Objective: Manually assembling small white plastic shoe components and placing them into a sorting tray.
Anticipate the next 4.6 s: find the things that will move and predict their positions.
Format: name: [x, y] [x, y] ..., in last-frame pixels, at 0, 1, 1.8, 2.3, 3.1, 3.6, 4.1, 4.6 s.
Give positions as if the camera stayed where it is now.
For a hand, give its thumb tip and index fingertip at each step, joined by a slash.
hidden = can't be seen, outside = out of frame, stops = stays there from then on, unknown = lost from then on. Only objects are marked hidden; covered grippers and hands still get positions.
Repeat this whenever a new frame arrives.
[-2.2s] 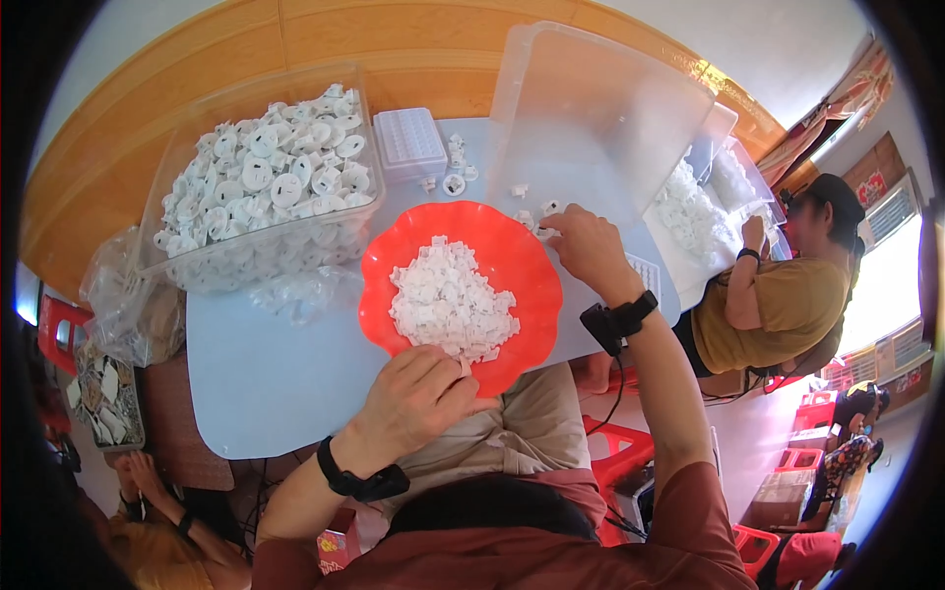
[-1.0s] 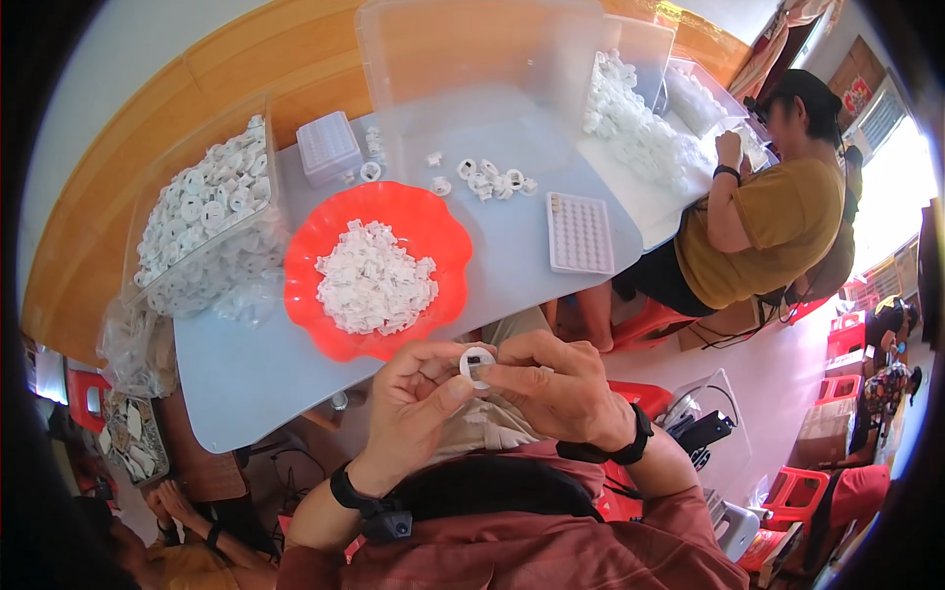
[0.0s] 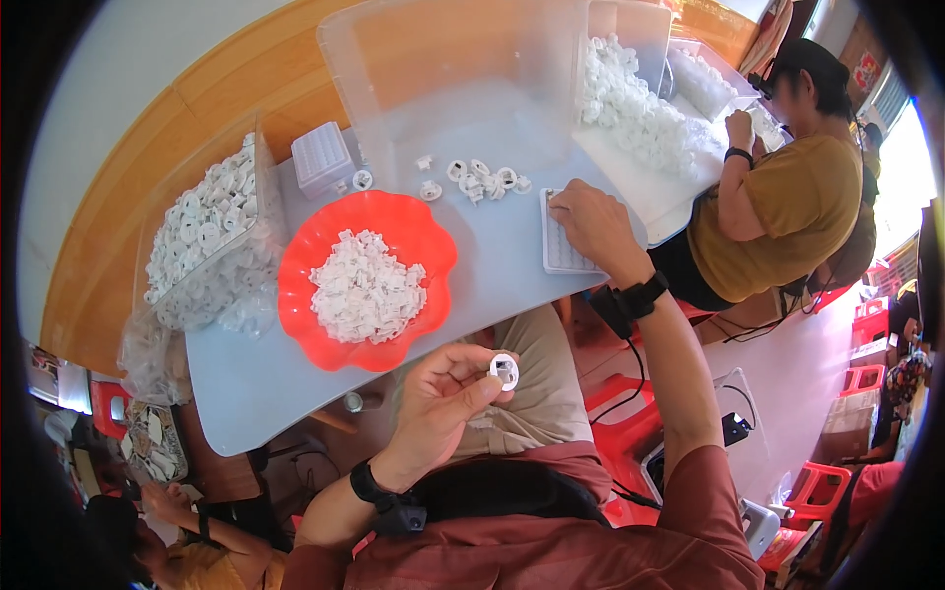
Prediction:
round white plastic housing: [503, 370] [505, 347] [519, 358] [523, 370] [520, 366] stops
small silver button battery: hidden [543, 328] [530, 357] [528, 370] [521, 366] hidden hidden hidden
left hand: [493, 384]/[493, 358] [486, 356]/[493, 329] [507, 377]/[506, 346] [521, 394]/[522, 367] [514, 384]/[516, 348] [512, 385]/[512, 352] stops
right hand: [562, 209]/[559, 210] [554, 337]/[547, 325] [546, 366]/[541, 353] [543, 374]/[543, 364] [556, 315]/[554, 305] [559, 200]/[553, 197] [562, 202]/[556, 202] [562, 204]/[559, 195]

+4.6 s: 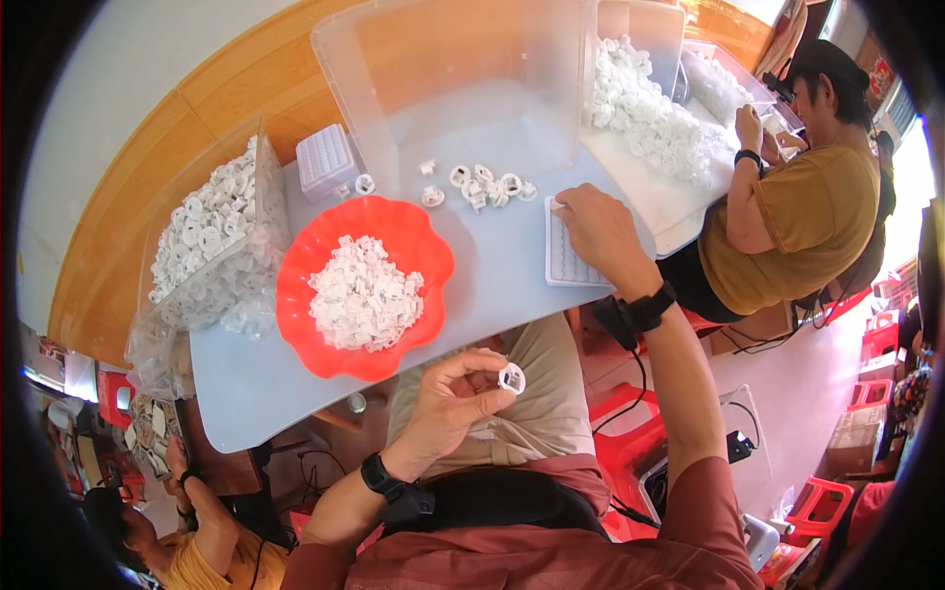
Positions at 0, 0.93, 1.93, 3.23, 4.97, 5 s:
round white plastic housing: [511, 379] [500, 369] [508, 378] [519, 397] stops
small silver button battery: hidden [536, 330] [519, 382] [528, 397] hidden hidden
left hand: [507, 398]/[506, 369] [495, 390]/[491, 357] [507, 402]/[503, 369] [518, 418]/[524, 386] stops
right hand: [568, 212]/[565, 203] [542, 335]/[534, 323] [532, 384]/[528, 376] [535, 395]/[539, 386] stops

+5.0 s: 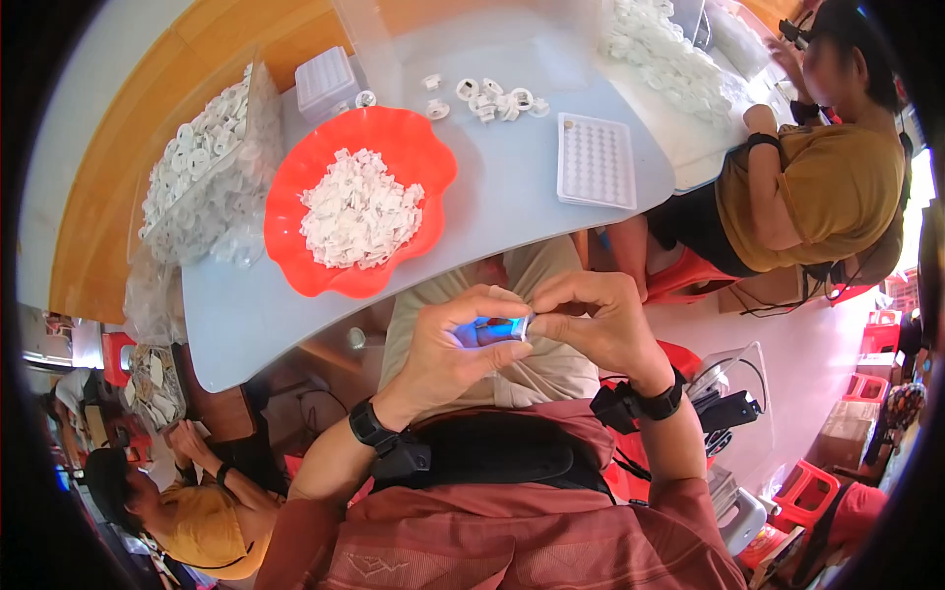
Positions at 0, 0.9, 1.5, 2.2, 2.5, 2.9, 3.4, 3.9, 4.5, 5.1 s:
round white plastic housing: [521, 326] [463, 329] [456, 322] [462, 315] [468, 316] [472, 309] [485, 302] [494, 299] stops
small white plastic cover: hidden hidden hidden [385, 203] [432, 221] [484, 249] [507, 264] [512, 273] [514, 286] [519, 289]
left hand: [523, 352]/[529, 315] [463, 352]/[470, 318] [456, 343]/[460, 309] [462, 340]/[466, 307] [467, 338]/[469, 304] [469, 329]/[469, 292] [479, 323]/[480, 287] [488, 321]/[489, 283] stops
right hand: [534, 325]/[539, 311] [416, 209]/[415, 203] [416, 206]/[410, 207] [402, 202]/[390, 194] [444, 219]/[428, 205] [490, 246]/[484, 237] [518, 263]/[512, 255] [519, 275]/[516, 265] [520, 287]/[514, 272] [527, 292]/[523, 277]

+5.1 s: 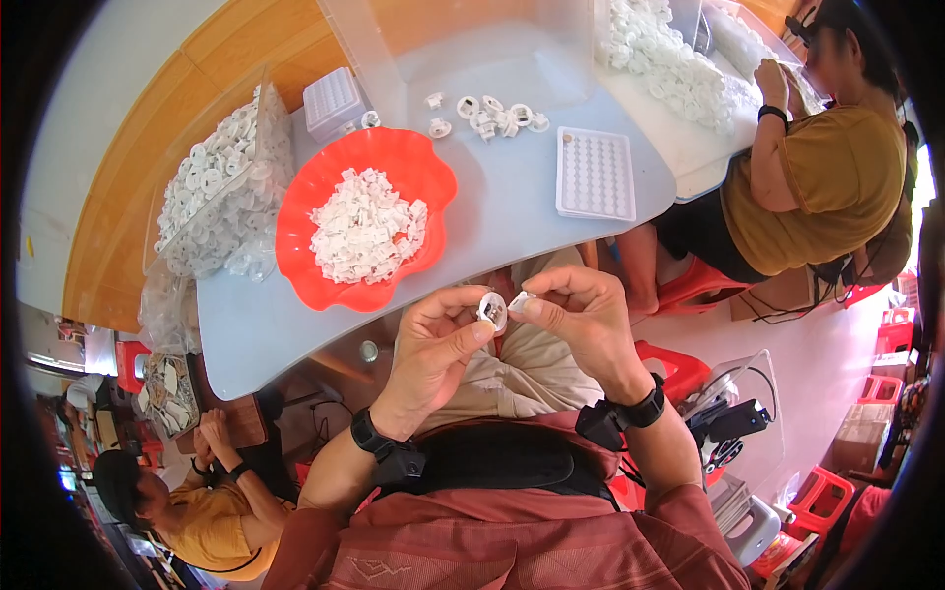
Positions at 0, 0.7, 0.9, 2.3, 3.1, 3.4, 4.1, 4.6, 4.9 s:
round white plastic housing: [492, 310] [501, 318] [502, 319] [511, 323] [518, 332] [520, 327] [513, 322] [502, 323] [500, 320]
small white plastic cover: [518, 302] [510, 316] [511, 317] [516, 323] [522, 332] [523, 327] [514, 322] hidden hidden
left hand: [486, 332]/[487, 293] [498, 342]/[496, 301] [499, 343]/[497, 302] [507, 349]/[514, 315] [513, 357]/[522, 321] [512, 351]/[521, 316] [509, 339]/[511, 305] [508, 344]/[503, 310] [503, 338]/[501, 310]
right hand: [526, 305]/[523, 290] [519, 318]/[513, 312] [521, 319]/[515, 314] [525, 328]/[523, 315] [526, 325]/[532, 319] [533, 320]/[532, 314] [524, 346]/[514, 301] [512, 344]/[506, 298] [507, 344]/[503, 297]

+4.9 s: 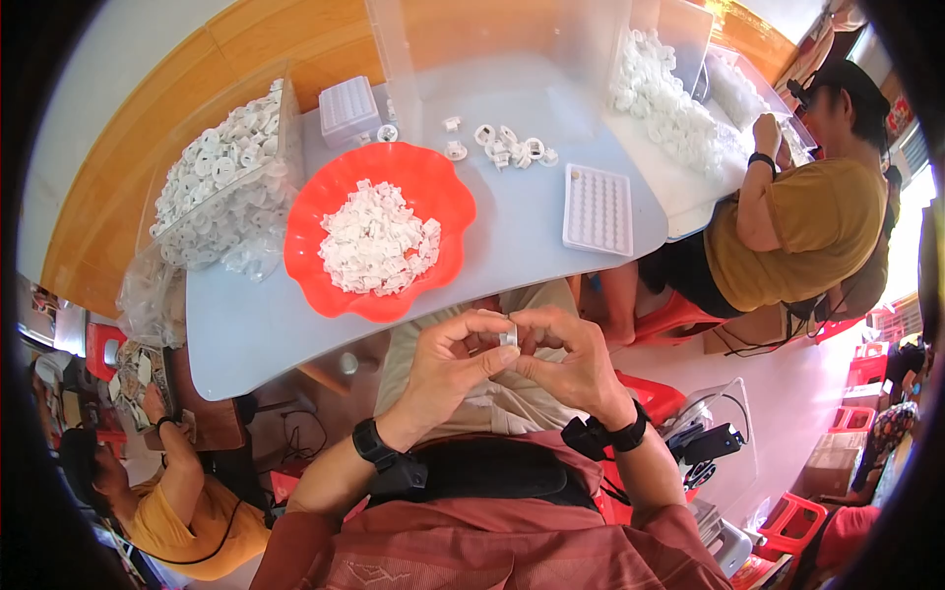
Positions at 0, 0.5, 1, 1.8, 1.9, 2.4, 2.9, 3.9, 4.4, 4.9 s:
round white plastic housing: [508, 339] [501, 340] [497, 344] [495, 369] [494, 370] [485, 375] [479, 383] [312, 277] hidden hidden
left hand: [511, 356]/[510, 330] [501, 359]/[502, 333] [495, 359]/[496, 337] [489, 376]/[493, 360] [488, 379]/[492, 363] [481, 380]/[487, 365] [475, 382]/[480, 367] [312, 288]/[309, 284] [202, 181]/[194, 166] [314, 282]/[303, 265]
right hand: [511, 362]/[512, 318] [502, 365]/[505, 324] [499, 369]/[499, 328] [495, 389]/[495, 352] [495, 392]/[495, 355] [488, 396]/[488, 359] [484, 399]/[482, 360] [500, 401]/[498, 359] [531, 388]/[532, 359] [520, 382]/[519, 355]

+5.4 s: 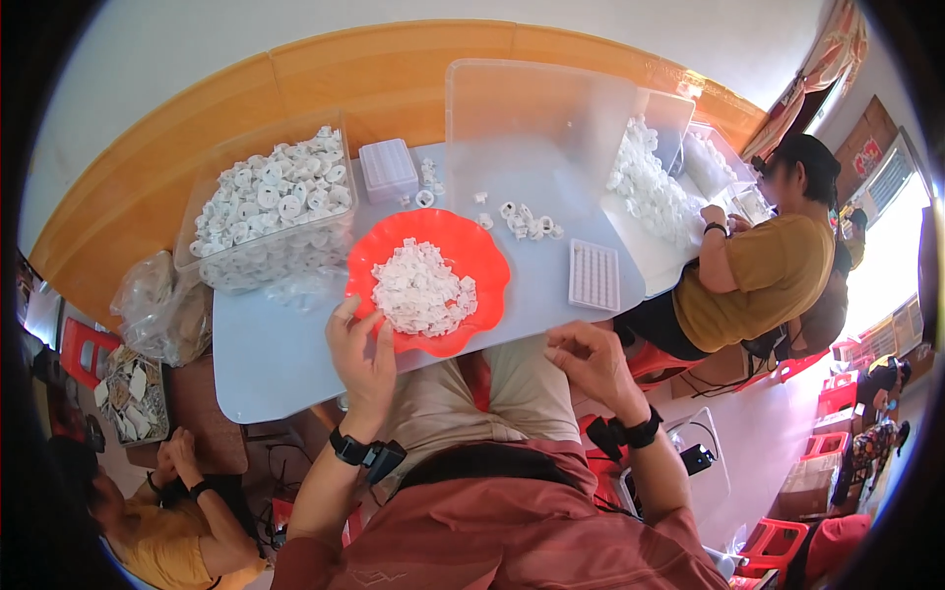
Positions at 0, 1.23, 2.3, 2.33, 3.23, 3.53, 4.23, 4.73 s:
round white plastic housing: [545, 224] [554, 232] [499, 366] [500, 367] [507, 381] [512, 380] [510, 377] [482, 376]
left hand: [385, 327]/[378, 313] [392, 342]/[382, 323] [473, 366]/[482, 349] [473, 367]/[483, 349] [481, 376]/[502, 359] [488, 377]/[509, 361] [486, 374]/[498, 359] [460, 376]/[473, 364]
right hand: [550, 353]/[552, 337] [558, 244]/[564, 213] [507, 388]/[512, 342] [508, 389]/[513, 343] [506, 405]/[515, 364] [509, 400]/[522, 363] [502, 399]/[517, 362] [509, 344]/[512, 328]

